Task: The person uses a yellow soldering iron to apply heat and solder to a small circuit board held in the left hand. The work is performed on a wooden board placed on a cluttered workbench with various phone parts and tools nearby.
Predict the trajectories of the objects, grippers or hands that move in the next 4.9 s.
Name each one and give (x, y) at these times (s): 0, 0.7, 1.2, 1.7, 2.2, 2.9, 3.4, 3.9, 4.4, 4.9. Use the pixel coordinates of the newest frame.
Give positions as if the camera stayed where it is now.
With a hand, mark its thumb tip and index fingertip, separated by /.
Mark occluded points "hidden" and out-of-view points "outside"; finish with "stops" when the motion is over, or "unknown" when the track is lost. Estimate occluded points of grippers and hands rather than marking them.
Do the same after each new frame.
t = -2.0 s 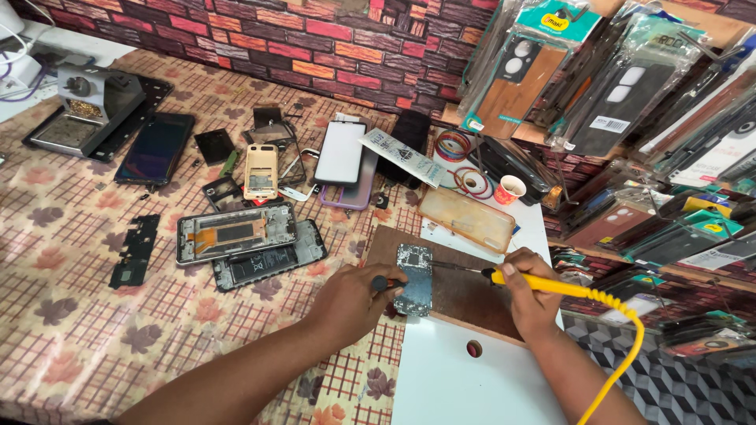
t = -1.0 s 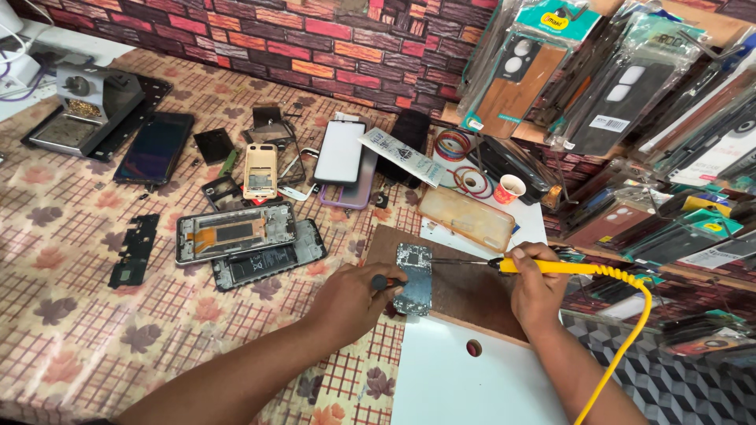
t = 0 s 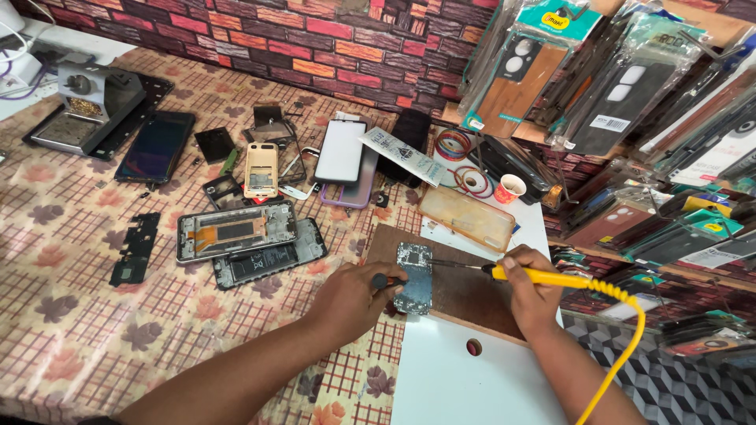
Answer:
yellow soldering iron: (523, 275) (532, 262) (526, 263) (525, 264) (531, 265) (523, 267) stops
right hand: (508, 264)/(509, 270) (525, 252)/(522, 254) (517, 252)/(512, 254) (513, 254)/(510, 257) (522, 253)/(520, 257) (511, 256)/(510, 260) stops

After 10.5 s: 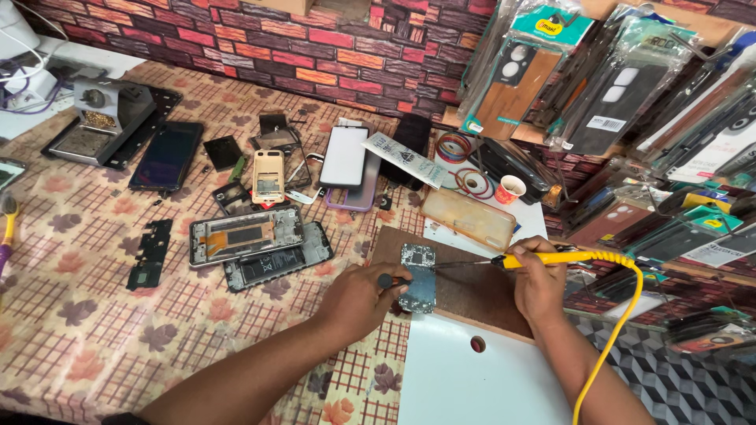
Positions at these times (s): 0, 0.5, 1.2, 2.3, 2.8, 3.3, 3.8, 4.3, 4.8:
yellow soldering iron: (530, 260) (529, 259) (524, 284) (533, 261) (528, 281) (535, 259) (533, 259) (531, 266) (527, 278)
right hand: (520, 252)/(519, 252) (519, 253)/(517, 252) (509, 277)/(512, 279) (523, 252)/(521, 253) (515, 273)/(516, 277) (527, 249)/(524, 249) (524, 250)/(522, 250) (520, 256)/(520, 258) (512, 271)/(513, 274)

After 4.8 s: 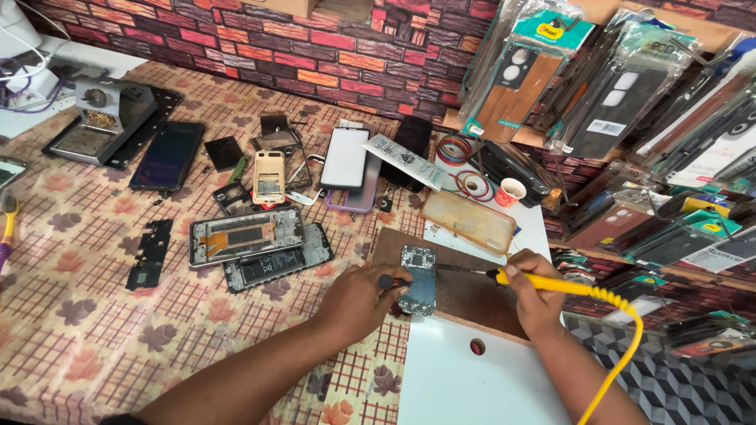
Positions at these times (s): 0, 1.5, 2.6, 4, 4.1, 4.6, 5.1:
yellow soldering iron: (527, 280) (522, 282) (524, 267) (520, 268) (521, 268) (516, 258) (492, 226)
right hand: (512, 273)/(513, 276) (507, 271)/(508, 276) (514, 257)/(511, 258) (510, 258)/(508, 260) (509, 258)/(508, 259) (500, 250)/(500, 251) (474, 223)/(477, 230)

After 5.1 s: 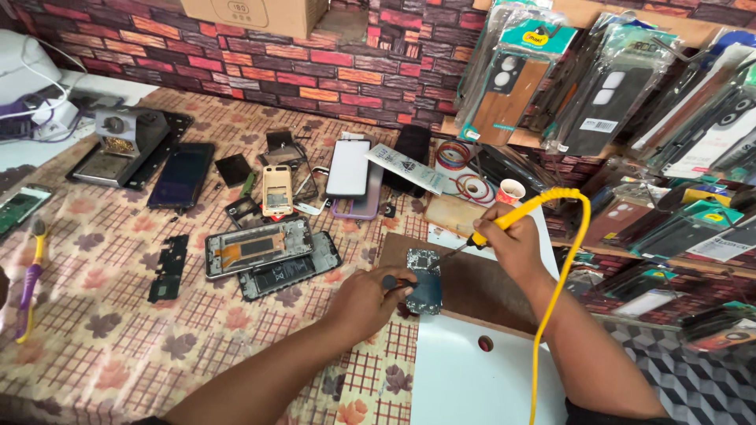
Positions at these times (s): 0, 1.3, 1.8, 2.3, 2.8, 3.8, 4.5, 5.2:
yellow soldering iron: (496, 226) (514, 231) (516, 239) (518, 228) (517, 236) (518, 233) (514, 244) (517, 233)
right hand: (478, 224)/(482, 230) (504, 226)/(504, 230) (504, 235)/(504, 241) (510, 223)/(509, 227) (506, 231)/(509, 236) (507, 227)/(508, 232) (500, 238)/(502, 245) (507, 227)/(508, 232)

